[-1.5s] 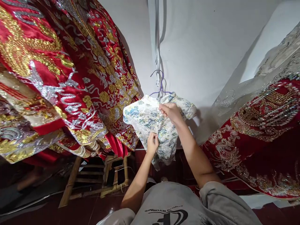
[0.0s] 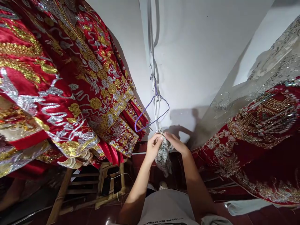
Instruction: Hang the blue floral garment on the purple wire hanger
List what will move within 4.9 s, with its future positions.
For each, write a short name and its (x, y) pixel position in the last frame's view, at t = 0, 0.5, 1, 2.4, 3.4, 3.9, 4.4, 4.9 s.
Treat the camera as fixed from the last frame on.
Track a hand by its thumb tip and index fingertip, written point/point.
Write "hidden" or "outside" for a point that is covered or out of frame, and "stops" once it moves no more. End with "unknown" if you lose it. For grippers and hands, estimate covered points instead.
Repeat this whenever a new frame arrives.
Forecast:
blue floral garment: (163, 155) (159, 146) (155, 137) (169, 135) (135, 162) (157, 135) (158, 123) (156, 123)
purple wire hanger: (154, 108) (154, 108) (154, 108) (158, 99) (136, 118) (150, 97) (147, 103) (147, 103)
left hand: (161, 136)/(162, 138) (153, 148)/(154, 146) (131, 125)/(129, 126) (141, 102)/(142, 106) (136, 84)/(138, 100) (131, 108)/(132, 101) (142, 115)/(132, 105) (155, 140)/(154, 135)
right hand: (163, 136)/(161, 138) (162, 120)/(159, 118) (167, 120)/(167, 122) (189, 105)/(184, 106) (158, 108)/(156, 107) (171, 94)/(172, 97) (158, 120)/(157, 129) (155, 130)/(156, 138)

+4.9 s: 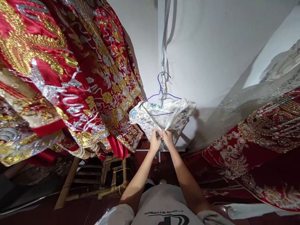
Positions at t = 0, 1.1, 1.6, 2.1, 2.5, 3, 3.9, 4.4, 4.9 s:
blue floral garment: (162, 121) (161, 134) (161, 123) (164, 156) (162, 148) (161, 135) (169, 129) (175, 132) (165, 121)
purple wire hanger: (162, 99) (162, 99) (162, 99) (162, 99) (162, 99) (162, 99) (162, 99) (166, 92) (167, 100)
left hand: (160, 137)/(160, 133) (160, 109)/(162, 106) unknown
right hand: (161, 128)/(161, 135) (162, 106)/(162, 112) (163, 132)/(164, 138) (158, 142)/(157, 140) (163, 117)/(161, 115) (177, 119)/(176, 119) (192, 114)/(197, 118) (182, 97)/(178, 100) (181, 89)/(168, 95)

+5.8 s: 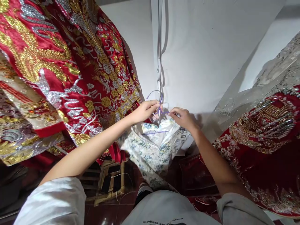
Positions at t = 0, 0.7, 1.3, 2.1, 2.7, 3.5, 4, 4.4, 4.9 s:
blue floral garment: (155, 149) (159, 127) (161, 124) (162, 125) (161, 127) (158, 125) (162, 127) (165, 156) (162, 146)
purple wire hanger: (160, 117) (168, 100) (161, 101) stops
left hand: (161, 104)/(162, 111) (169, 84)/(168, 93) (159, 101)/(160, 100) (162, 140)/(162, 138) (160, 142)/(159, 146) (148, 104)/(149, 106) (135, 128)/(138, 127) (164, 133)/(165, 135) (153, 148)/(147, 152)
right hand: (169, 113)/(170, 116) (180, 101)/(177, 104) (159, 126)/(159, 132) (164, 136)/(164, 141) unknown

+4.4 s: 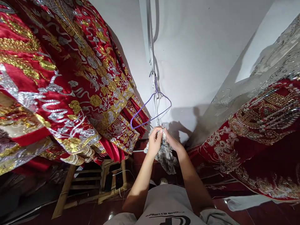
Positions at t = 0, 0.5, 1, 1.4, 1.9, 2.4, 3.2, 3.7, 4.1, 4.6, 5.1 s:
blue floral garment: (164, 153) (161, 143) (153, 135) (161, 127) (167, 132) (167, 152) (151, 136) (159, 127) (153, 125) (154, 125) (159, 125)
purple wire hanger: (153, 106) (153, 106) (153, 106) (153, 106) (155, 98) (174, 126) (146, 94) (153, 98) stops
left hand: (162, 130)/(163, 132) (151, 146)/(146, 150) (133, 114)/(137, 111) (129, 104)/(135, 100) (147, 96)/(148, 100) (165, 117)/(165, 117) unknown
right hand: (162, 130)/(157, 132) (168, 111)/(165, 110) (168, 119)/(166, 118) (185, 113)/(186, 111) unknown

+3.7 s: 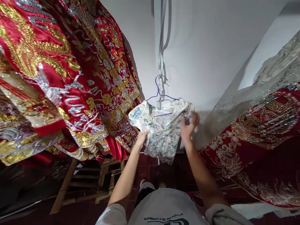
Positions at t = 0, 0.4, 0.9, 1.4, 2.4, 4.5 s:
blue floral garment: (162, 128) (156, 127) (157, 126) (162, 126) (153, 127) (159, 147)
left hand: (150, 130)/(148, 128) (142, 134)/(140, 132) (157, 144)/(158, 145) (158, 148)/(158, 150) (156, 148)/(157, 151) (151, 133)/(153, 135)
right hand: (182, 117)/(185, 113) (157, 132)/(159, 140) (157, 141)/(159, 150) (153, 134)/(157, 142) (159, 145)/(160, 148) (162, 129)/(155, 135)

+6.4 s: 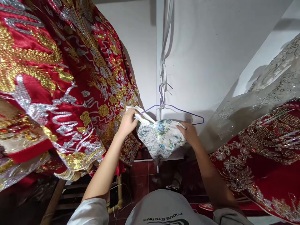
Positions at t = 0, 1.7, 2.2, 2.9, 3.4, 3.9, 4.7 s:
blue floral garment: (160, 137) (171, 177) (161, 183) (154, 146) (151, 140) (152, 141) (161, 136)
purple wire hanger: (165, 111) (158, 131) (174, 135) (164, 112) (165, 107) stops
left hand: (138, 120)/(139, 116) (162, 131)/(161, 137) (181, 138)/(183, 130) (147, 152)/(146, 145) (149, 159)/(150, 154) unknown

